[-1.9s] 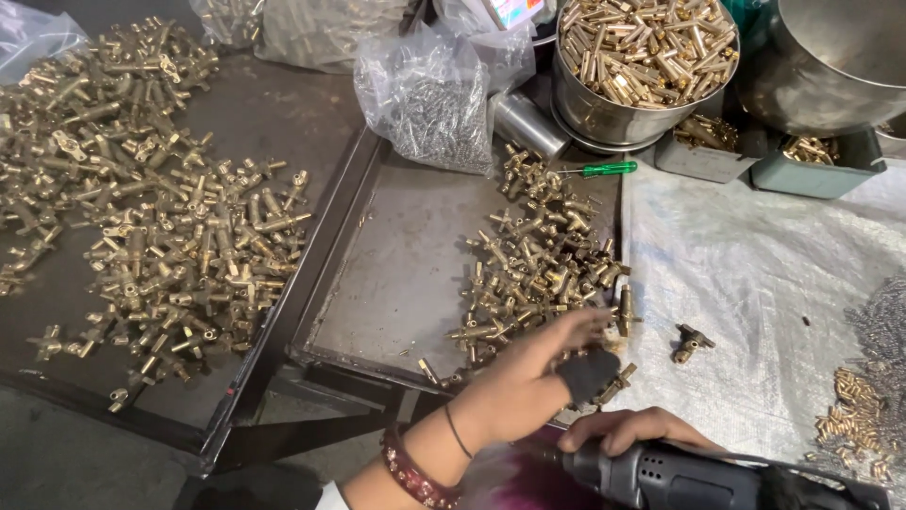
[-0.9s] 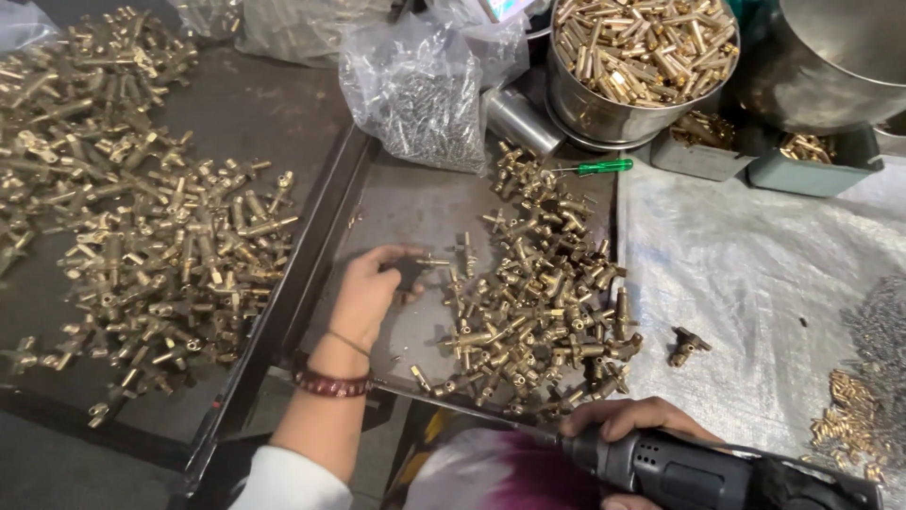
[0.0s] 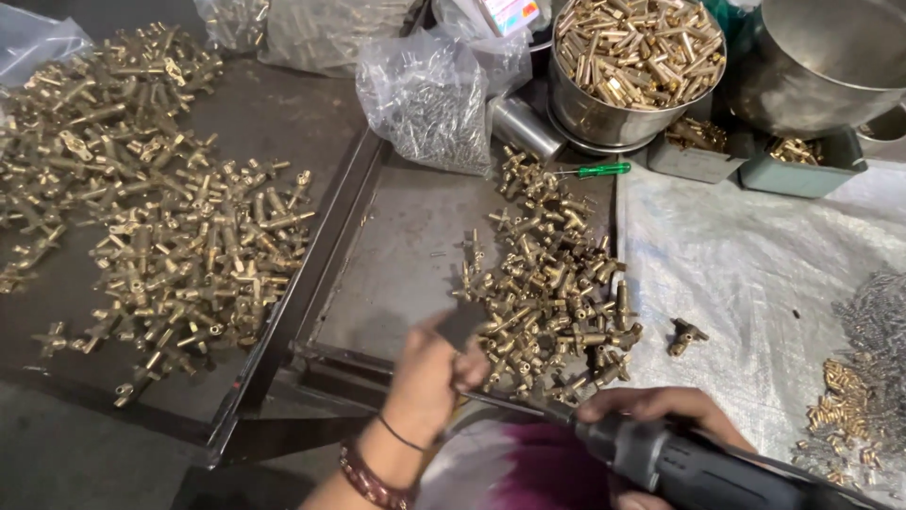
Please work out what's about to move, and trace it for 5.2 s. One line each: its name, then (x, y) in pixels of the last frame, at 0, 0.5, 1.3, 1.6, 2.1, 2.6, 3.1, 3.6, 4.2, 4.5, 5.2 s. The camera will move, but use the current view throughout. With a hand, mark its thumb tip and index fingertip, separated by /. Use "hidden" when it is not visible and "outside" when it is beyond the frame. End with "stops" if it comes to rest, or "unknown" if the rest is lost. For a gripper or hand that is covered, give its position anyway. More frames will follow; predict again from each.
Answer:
black electric screwdriver: (708, 472) (726, 474) (731, 494) (735, 504) (740, 490) (794, 424) (693, 368) (657, 346) (710, 363) (722, 401) (659, 316)
brass valve fitting: (467, 371) (505, 396) (508, 410) (515, 420) hidden hidden hidden hidden hidden hidden hidden
brass valve fitting: hidden hidden hidden hidden hidden (448, 283) (497, 344) (488, 320) (510, 346) (426, 325) (261, 286)
brass valve fitting: hidden hidden hidden hidden hidden hidden (464, 260) (464, 260) (464, 260) (464, 260) (463, 282)
left hand: (456, 315)/(469, 326) (510, 348)/(535, 383) (519, 365)/(537, 393) (528, 378)/(552, 400) (295, 312)/(288, 267) (441, 300)/(443, 269) (501, 323)/(507, 328) (482, 285)/(503, 302) (498, 312)/(524, 307) (395, 307)/(400, 278) (464, 281)/(471, 275)
right hand: (612, 497)/(631, 419) outside/(666, 425) outside/(668, 442) outside/(652, 459) outside/(671, 435) (709, 477)/(718, 376) (639, 401)/(643, 298) (599, 382)/(605, 314) (657, 381)/(641, 321) (641, 423)/(640, 356) (595, 355)/(601, 299)

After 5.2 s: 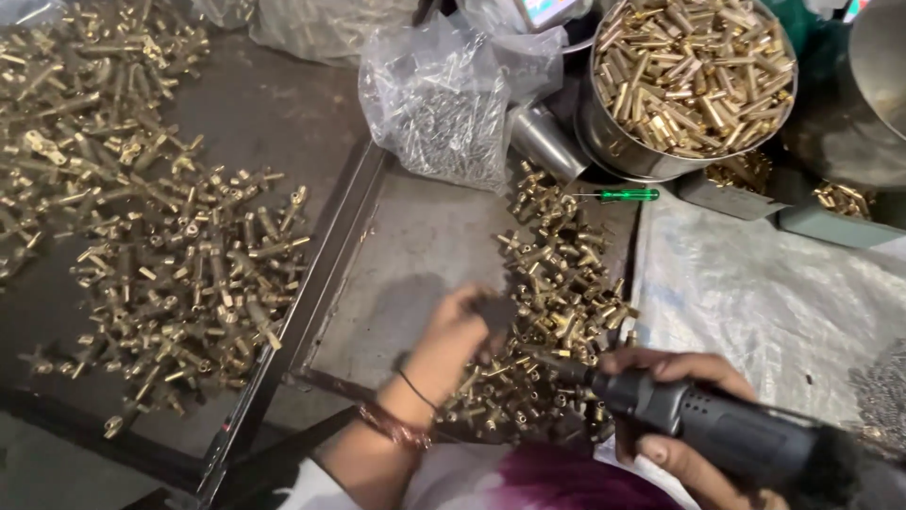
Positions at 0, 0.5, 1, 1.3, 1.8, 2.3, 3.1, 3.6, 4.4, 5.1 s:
black electric screwdriver: (722, 425) outside outside outside outside outside outside outside (767, 509) (824, 460)
small heap of brass valves: (559, 297) (559, 297) (559, 297) (559, 297) (559, 297) (559, 297) (559, 297) (559, 297) (559, 297) (555, 324)
brass valve fitting: (488, 315) (518, 379) (525, 414) (515, 417) hidden hidden hidden hidden hidden hidden
brass valve fitting: hidden hidden hidden hidden hidden hidden (495, 385) (516, 391) (533, 408) hidden
left hand: (490, 312)/(497, 305) (515, 326)/(538, 359) (543, 363)/(564, 392) (524, 369)/(551, 393) (466, 349)/(480, 304) (436, 348)/(458, 309) (505, 348)/(509, 360) (520, 347)/(540, 377) (517, 369)/(545, 375) (540, 214)/(550, 180)
right hand: (637, 451)/(652, 386) (670, 492)/(678, 410) outside outside/(642, 500) (659, 502)/(616, 479) outside/(634, 491) (622, 509)/(643, 442) outside/(669, 442) (688, 479)/(669, 402) (800, 456)/(779, 443)

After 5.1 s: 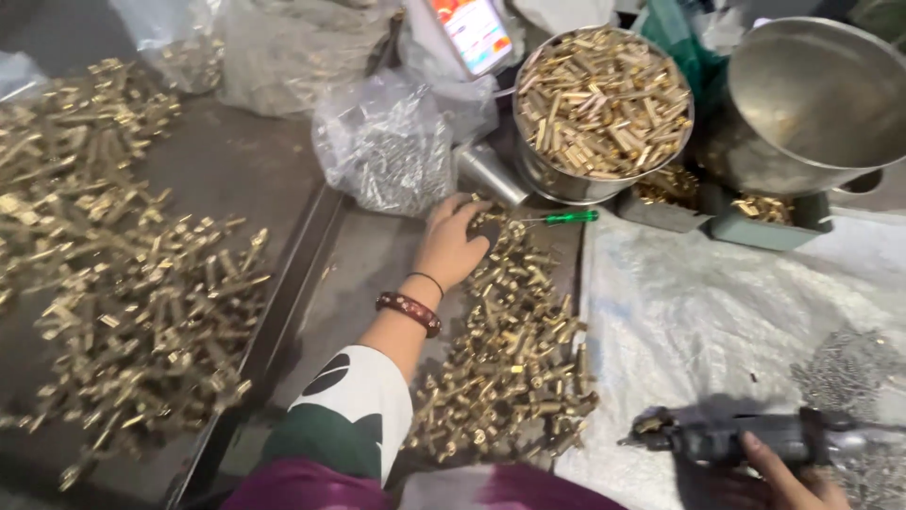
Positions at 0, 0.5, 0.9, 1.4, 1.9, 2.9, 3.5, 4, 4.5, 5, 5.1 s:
black electric screwdriver: (757, 439) (754, 446) (751, 453) (746, 463) (705, 448) (640, 458) (592, 437) (602, 449) (613, 462) (551, 495) (541, 496)
small heap of brass valves: (507, 340) (518, 348) (508, 359) (489, 383) (513, 379) (488, 347) stops
brass valve fitting: hidden hidden hidden hidden hidden hidden (381, 332) (440, 403) (440, 409) (453, 421) (450, 429)
left hand: (481, 239)/(487, 207) (497, 243)/(504, 218) (487, 276)/(498, 245) (431, 360)/(439, 315) (509, 395)/(525, 350) (475, 478)/(500, 416) (386, 351)/(391, 329) (440, 357)/(462, 378) (442, 363)/(470, 380) (462, 385)/(487, 397) (460, 390)/(487, 407)
right hand: (752, 443)/(734, 434) (562, 276)/(557, 256) (518, 280)/(514, 250) (521, 364)/(503, 341) (690, 468)/(717, 420) (604, 489)/(590, 411) (564, 482)/(571, 399) (566, 484)/(574, 401) (573, 485)/(583, 409) outside outside

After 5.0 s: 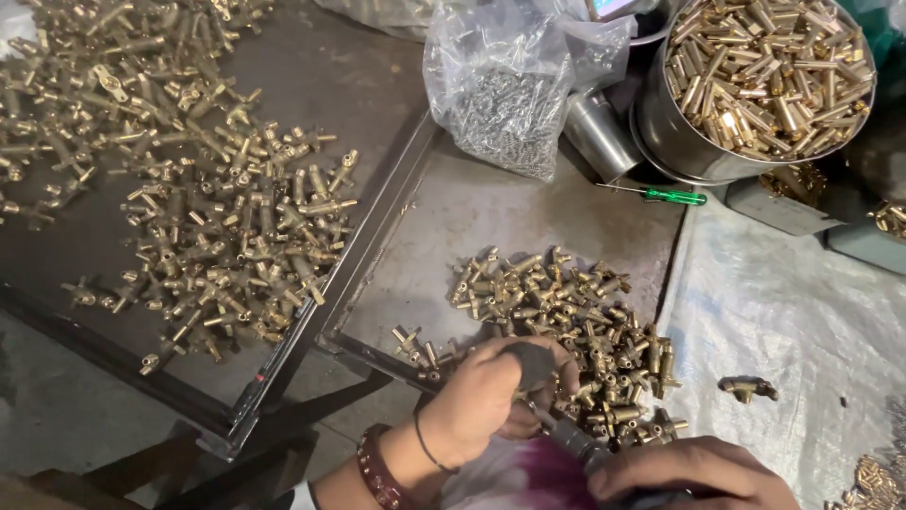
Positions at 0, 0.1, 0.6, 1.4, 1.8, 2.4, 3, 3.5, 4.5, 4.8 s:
black electric screwdriver: (665, 499) (652, 497) (745, 504) (629, 494) (653, 497) (861, 436) (823, 424) stops
small green screwdriver: (664, 194) (664, 194) (664, 194) (664, 194) (664, 194) (664, 194) (671, 213) (606, 382) (604, 408) (600, 404)
brass valve fitting: (524, 392) (521, 400) (521, 389) (521, 402) (523, 398) (542, 378) (501, 326) (518, 328) (524, 359) (529, 362)
left hand: (538, 358)/(565, 376) (537, 363)/(565, 386) (535, 344)/(564, 383) (540, 366)/(569, 393) (542, 368)/(566, 395) (553, 340)/(586, 359) (504, 288)/(537, 311) (525, 289)/(560, 313) (517, 341)/(556, 334) (516, 342)/(557, 336)
right hand: outside outside (737, 503)/(697, 478) outside/(617, 506) outside/(647, 509) (832, 443)/(808, 440) (681, 240)/(686, 219) (601, 409)/(594, 366) (607, 432)/(611, 382) (601, 414)/(593, 401)

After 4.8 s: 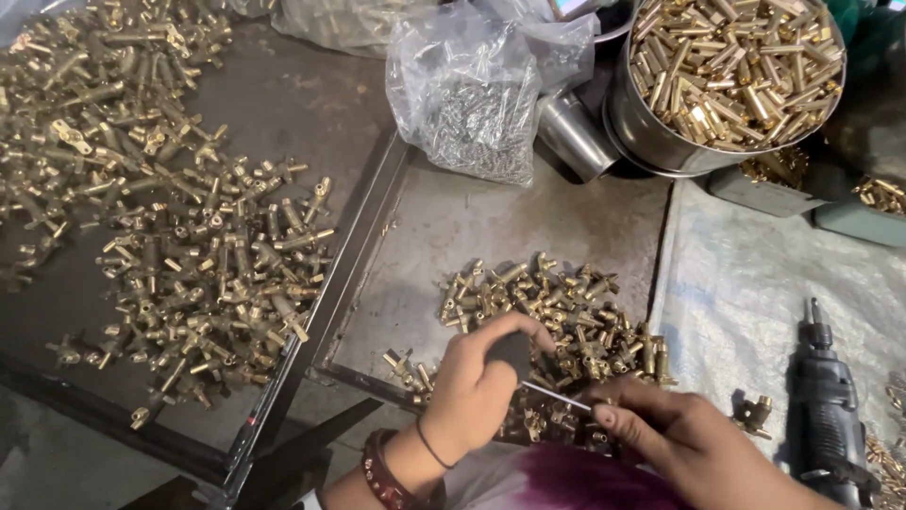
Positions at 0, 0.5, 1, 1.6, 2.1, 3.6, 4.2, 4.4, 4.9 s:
black electric screwdriver: (824, 418) (824, 418) (824, 418) (826, 396) (814, 399) (836, 367) (732, 455) (723, 454) (710, 456)
small green screwdriver: (595, 412) (595, 415) (594, 415) (751, 328) stops
brass valve fitting: hidden hidden hidden hidden hidden hidden (522, 383) (515, 376) (512, 366)
left hand: (504, 360)/(546, 350) (505, 344)/(534, 346) (509, 350)/(539, 360) (285, 286)/(279, 235) (647, 412)/(668, 354) (401, 372)/(382, 365) (534, 343)/(539, 354) (521, 337)/(537, 362) (502, 312)/(532, 343)
right hand: (597, 423)/(589, 408) (599, 440)/(598, 393) (599, 442)/(591, 403) (782, 386)/(824, 359) (764, 421)/(782, 358) (760, 452)/(768, 378) (642, 476)/(657, 399) (630, 459)/(650, 399) (632, 469)/(644, 408)

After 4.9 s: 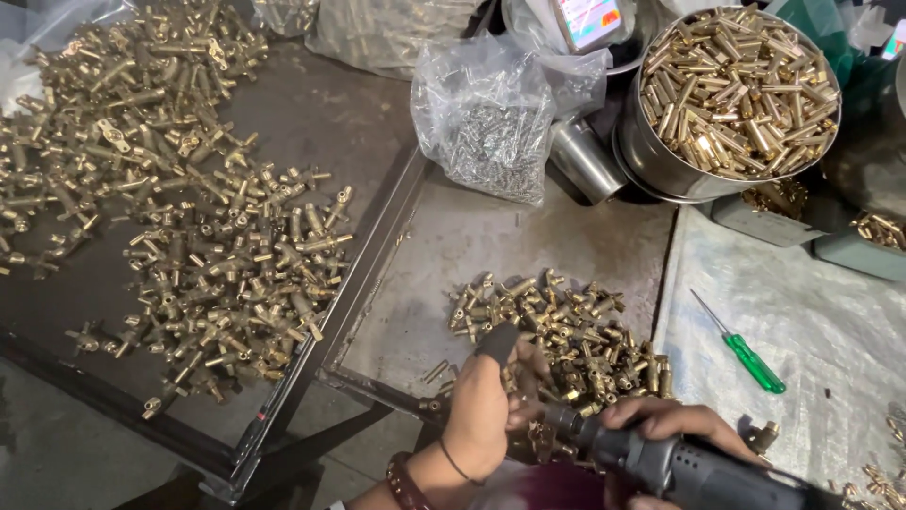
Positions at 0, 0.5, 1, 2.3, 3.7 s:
black electric screwdriver: (708, 479) (742, 440) (734, 455) (709, 480) (646, 509)
brass valve fitting: hidden hidden hidden (420, 309) (512, 396)
left hand: (507, 332)/(535, 363) (515, 341)/(541, 368) (509, 369)/(538, 350) (432, 331)/(437, 310) (496, 361)/(523, 366)
right hand: (632, 492)/(644, 430) (674, 454)/(666, 391) (657, 471)/(653, 398) (609, 487)/(622, 431) (625, 493)/(602, 474)

